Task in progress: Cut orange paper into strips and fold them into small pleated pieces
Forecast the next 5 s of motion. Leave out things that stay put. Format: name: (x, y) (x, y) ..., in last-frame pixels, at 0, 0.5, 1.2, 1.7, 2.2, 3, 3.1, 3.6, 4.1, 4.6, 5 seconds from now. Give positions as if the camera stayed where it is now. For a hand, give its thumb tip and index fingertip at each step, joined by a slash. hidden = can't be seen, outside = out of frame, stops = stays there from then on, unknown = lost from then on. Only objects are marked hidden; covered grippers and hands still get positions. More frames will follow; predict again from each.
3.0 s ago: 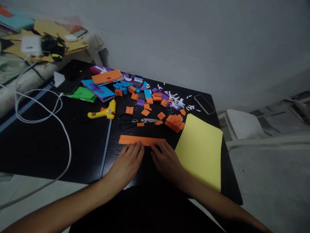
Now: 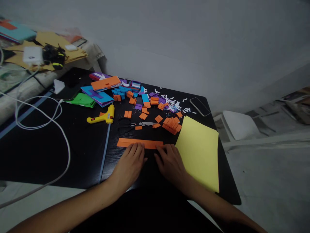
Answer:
long orange paper strip: (140, 144) (145, 142) (147, 144) stops
left hand: (144, 157)/(144, 145) (150, 156)/(148, 145) (133, 150)/(139, 147) (132, 151)/(137, 149) (130, 150)/(137, 149) (130, 152)/(136, 151) (130, 153)/(136, 151) (131, 160)/(138, 152) (132, 160)/(139, 151) (141, 157)/(141, 145) (132, 159)/(131, 146)
right hand: (155, 154)/(155, 146) (157, 155)/(154, 145) (146, 155)/(141, 150) (146, 151)/(144, 152) (143, 151)/(140, 152) (143, 151)/(140, 151) (145, 152)/(142, 150) (146, 154)/(140, 146) (153, 151)/(150, 144) (156, 152)/(155, 144) (162, 151)/(161, 144)

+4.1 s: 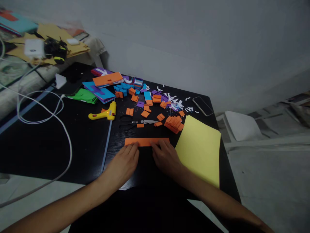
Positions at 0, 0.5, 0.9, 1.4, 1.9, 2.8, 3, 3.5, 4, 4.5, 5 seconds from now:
long orange paper strip: (147, 142) (148, 142) (148, 142) (147, 142) (148, 142) (143, 142) (142, 142) (145, 140) (143, 158) (143, 161) (135, 160)
left hand: (133, 157)/(140, 149) (142, 155)/(142, 143) (133, 156)/(132, 143) (134, 155)/(131, 143) (133, 155)/(130, 143) (132, 148)/(129, 145) (130, 140)/(129, 141) (146, 124)/(143, 125) (156, 140)/(154, 148) (154, 136)/(154, 144) (157, 138)/(151, 144)
right hand: (154, 149)/(151, 142) (157, 150)/(156, 142) (163, 150)/(162, 142) (165, 148)/(166, 142) (136, 159)/(136, 146) (155, 147)/(152, 141) (150, 147)/(146, 142) (149, 140)/(150, 133) (154, 136)/(155, 140) (154, 137)/(154, 139) (154, 139)/(153, 140)

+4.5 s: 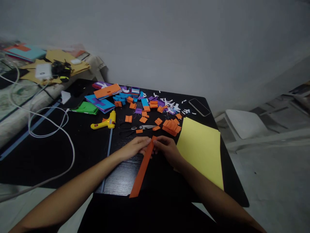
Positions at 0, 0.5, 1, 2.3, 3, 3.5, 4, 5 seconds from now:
long orange paper strip: (144, 165) (135, 165) (134, 163) (133, 165) (131, 166) (131, 160) stops
right hand: (153, 141)/(153, 143) (153, 143)/(153, 144) (154, 141)/(154, 145) (154, 143)/(154, 148) (152, 148)/(153, 142) stops

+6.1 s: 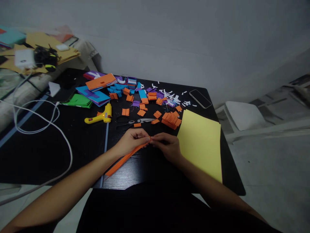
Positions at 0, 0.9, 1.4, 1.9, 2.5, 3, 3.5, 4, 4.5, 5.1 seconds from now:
long orange paper strip: (129, 155) (129, 156) (129, 157) (131, 160) (132, 157) (131, 159) (136, 153) (138, 152) (138, 151) (147, 132)
left hand: (152, 139)/(150, 142) (151, 140)/(149, 142) (151, 138)/(149, 140) (150, 137)/(148, 141) (151, 136)/(149, 139) (152, 139)/(149, 142) (153, 139)/(148, 142) (153, 140)/(148, 143) (153, 140)/(148, 143) (143, 136)/(139, 136)
right hand: (150, 142)/(151, 141) (150, 143)/(150, 141) (150, 140)/(152, 141) (150, 140)/(153, 143) (152, 138)/(154, 141) (152, 137)/(153, 140) (156, 132)/(157, 136) (152, 136)/(152, 139) (152, 136)/(153, 138) (162, 125)/(162, 128)

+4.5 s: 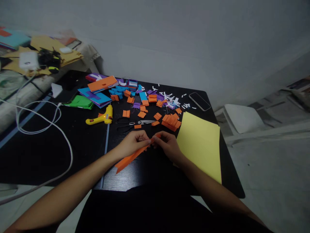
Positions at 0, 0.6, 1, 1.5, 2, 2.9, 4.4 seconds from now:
long orange paper strip: (139, 152) (147, 134) (138, 127) (153, 151) (151, 159) (156, 161) (166, 161)
left hand: (153, 141)/(148, 144) (144, 137)/(139, 138) (129, 114)/(125, 118) (149, 132)/(145, 139) (152, 137)/(145, 144) (156, 138)/(150, 145) (151, 140)/(153, 138)
right hand: (152, 137)/(153, 139) (163, 127)/(163, 130) (155, 138)/(156, 140) (149, 143)/(145, 147) (151, 139)/(150, 143) (154, 134)/(154, 137) (152, 137)/(152, 142)

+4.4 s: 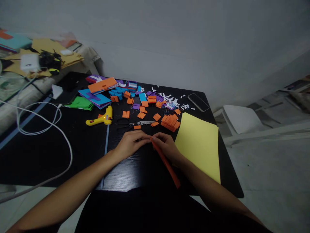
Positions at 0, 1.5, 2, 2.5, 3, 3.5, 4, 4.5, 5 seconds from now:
long orange paper strip: (165, 161) (166, 160) (166, 161) (165, 162) (162, 163) (162, 158) (163, 159) (156, 148) (145, 145)
left hand: (150, 140)/(152, 139) (150, 141)/(151, 140) (150, 141)/(152, 139) (149, 140)/(148, 143) (149, 140)/(147, 145) (147, 137)/(145, 142) (150, 138)/(148, 141) (144, 133)/(144, 137) (137, 141)/(136, 143)
right hand: (151, 137)/(152, 142) (151, 138)/(151, 142) (151, 138)/(151, 142) (150, 139)/(151, 143) (149, 140)/(151, 144) (149, 140)/(147, 145) (148, 142)/(147, 145) (147, 143)/(147, 148) (149, 146)/(150, 148)

